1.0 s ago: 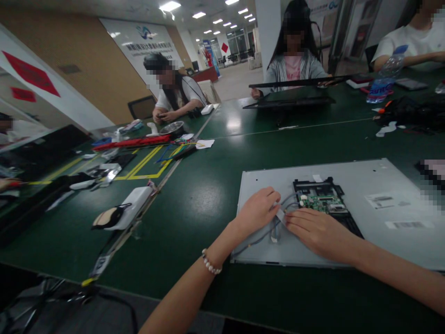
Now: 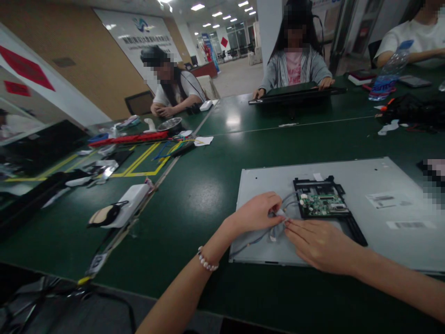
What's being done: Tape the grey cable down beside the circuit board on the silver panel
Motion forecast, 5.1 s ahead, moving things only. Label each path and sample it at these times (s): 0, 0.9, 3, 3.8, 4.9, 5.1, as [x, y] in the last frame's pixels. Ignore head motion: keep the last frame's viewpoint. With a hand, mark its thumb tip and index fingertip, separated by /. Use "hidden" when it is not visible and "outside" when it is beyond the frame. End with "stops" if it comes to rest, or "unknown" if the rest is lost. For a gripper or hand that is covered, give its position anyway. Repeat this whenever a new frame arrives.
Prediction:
silver metal panel: [343, 212] [343, 212] [328, 214] [286, 213] [250, 208] [243, 208]
circuit board in black bracket: [322, 199] [322, 199] [310, 199] [272, 196] [237, 194] [230, 195]
grey cable: [268, 230] [268, 230] [258, 222] [223, 220] [192, 215] [186, 215]
long white tape strip: [284, 218] [287, 222] [271, 214] [234, 210] [205, 205] [199, 204]
short white tape strip: [318, 176] [318, 176] [308, 177] [275, 177] [242, 177] [234, 178]
left hand: [237, 221]/[234, 217] [235, 216]/[233, 217] [217, 189]/[210, 176] [237, 205]/[231, 183] [254, 234]/[250, 209] [246, 228]/[240, 206]
right hand: [250, 245]/[239, 236] [240, 267]/[239, 240] [350, 201]/[351, 202] [316, 212]/[311, 200] [294, 263]/[273, 219] [282, 264]/[262, 221]

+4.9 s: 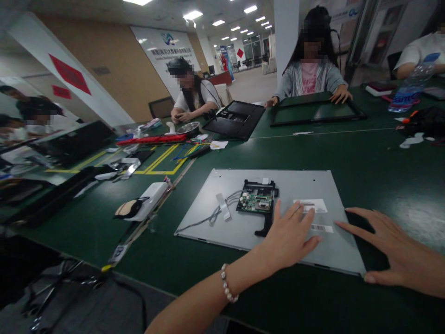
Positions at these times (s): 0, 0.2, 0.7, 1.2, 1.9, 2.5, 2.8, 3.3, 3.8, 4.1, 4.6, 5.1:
silver metal panel: [271, 213] [263, 213] [250, 205] [240, 201] [238, 199] stops
circuit board in black bracket: [257, 199] [250, 199] [239, 193] [230, 191] [229, 190] [229, 181] [226, 175] [225, 171] stops
grey cable: [212, 215] [206, 214] [197, 207] [191, 204] [191, 202] [195, 193] [193, 189] stops
long white tape strip: [223, 207] [218, 206] [207, 199] [201, 196] [200, 195] [203, 188] [201, 186] [200, 175] [198, 163] [197, 155] [209, 156] [218, 156]
short white tape strip: [266, 181] [258, 181] [248, 177] [241, 176] [239, 174] hidden hidden hidden hidden hidden hidden hidden
left hand: [276, 239]/[270, 214] [268, 232]/[259, 210] [256, 216]/[242, 200] [249, 208]/[232, 195] [229, 197]/[222, 194] [194, 183]/[188, 181] [191, 176]/[184, 175] [172, 181]/[168, 177] [154, 188]/[155, 190] [149, 161]/[148, 163] [176, 162]/[176, 164] [181, 170]/[185, 159]
right hand: [317, 275]/[294, 227] [305, 274]/[282, 228] [276, 260]/[258, 217] [256, 256]/[242, 215] [243, 254]/[231, 212] stops

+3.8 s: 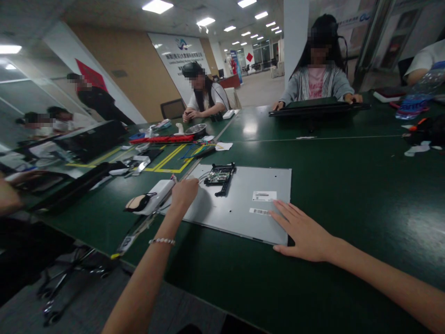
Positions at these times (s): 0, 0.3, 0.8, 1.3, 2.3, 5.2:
silver metal panel: [235, 199] [235, 199] [235, 199] [235, 199] [237, 204] [351, 243]
circuit board in black bracket: [220, 175] [220, 175] [220, 175] [220, 175] [223, 178] [308, 201]
grey cable: [187, 188] [187, 188] [187, 188] [187, 188] [195, 187] [268, 224]
long white tape strip: [195, 166] [195, 159] [207, 161] [217, 162] stops
left hand: [156, 188]/[156, 189] [152, 162]/[151, 164] [178, 163]/[177, 165] [182, 172]/[187, 160] [150, 187]/[148, 182] [214, 190]/[207, 197]
right hand: [233, 253]/[226, 214] [232, 252]/[226, 214] [231, 250]/[225, 213] [231, 252]/[225, 213] [244, 261]/[233, 220] [361, 207]/[369, 195]

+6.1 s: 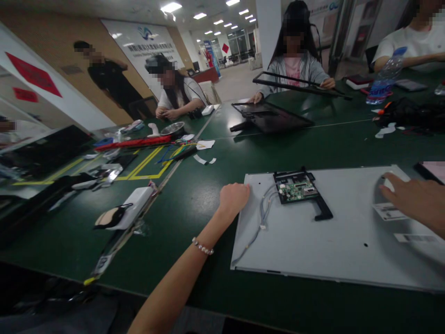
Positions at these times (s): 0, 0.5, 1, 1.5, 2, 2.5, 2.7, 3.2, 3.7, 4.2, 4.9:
circuit board in black bracket: [297, 188] [298, 187] [315, 196] [326, 206] [325, 208] [320, 206] stops
grey cable: [262, 217] [263, 221] [266, 227] [272, 234] [271, 234] [270, 230] stops
left hand: [204, 189]/[199, 198] [244, 208]/[238, 173] [259, 220]/[256, 179] [269, 230]/[266, 183] [262, 228]/[260, 182] [259, 229]/[260, 184] [247, 210]/[247, 177] [174, 167]/[168, 160] [167, 165]/[168, 168] [168, 165]/[168, 168] [173, 166]/[169, 168]
right hand: [334, 189]/[337, 185] [321, 187]/[320, 176] [321, 187]/[320, 175] [320, 186]/[320, 174] [319, 186]/[319, 174] [316, 188]/[316, 175] stops

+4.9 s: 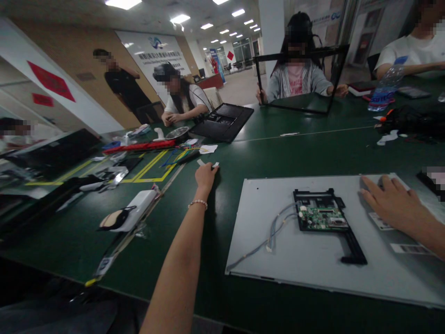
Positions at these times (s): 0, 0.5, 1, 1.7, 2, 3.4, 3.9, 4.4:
long white tape strip: [201, 163] [207, 160] [209, 161] [208, 163] [209, 163] hidden [272, 190] [275, 193]
short white tape strip: [216, 165] [216, 164] [216, 164] [215, 165] hidden [248, 174] [282, 199] [285, 204]
left hand: [176, 171]/[171, 172] [174, 171]/[173, 167] [172, 171]/[172, 171] [173, 172]/[172, 176] [171, 174]/[172, 175] [196, 183]/[199, 181] [227, 208]/[230, 208] [230, 208]/[233, 208]

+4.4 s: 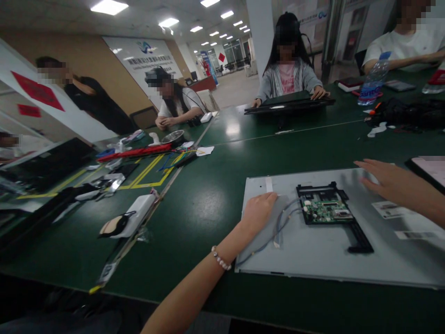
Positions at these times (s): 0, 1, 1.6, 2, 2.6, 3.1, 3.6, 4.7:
long white tape strip: [269, 185] [276, 190] [275, 189] [274, 188] [274, 189] [280, 193] [285, 207] [287, 221]
short white tape strip: [280, 195] [296, 182] [301, 181] [305, 182] stops
left hand: [228, 203]/[231, 203] [231, 203]/[234, 201] [232, 204]/[233, 203] [232, 205]/[232, 206] [232, 207]/[235, 201] [227, 206]/[232, 206] [235, 212]/[240, 211] [236, 216]/[241, 215]

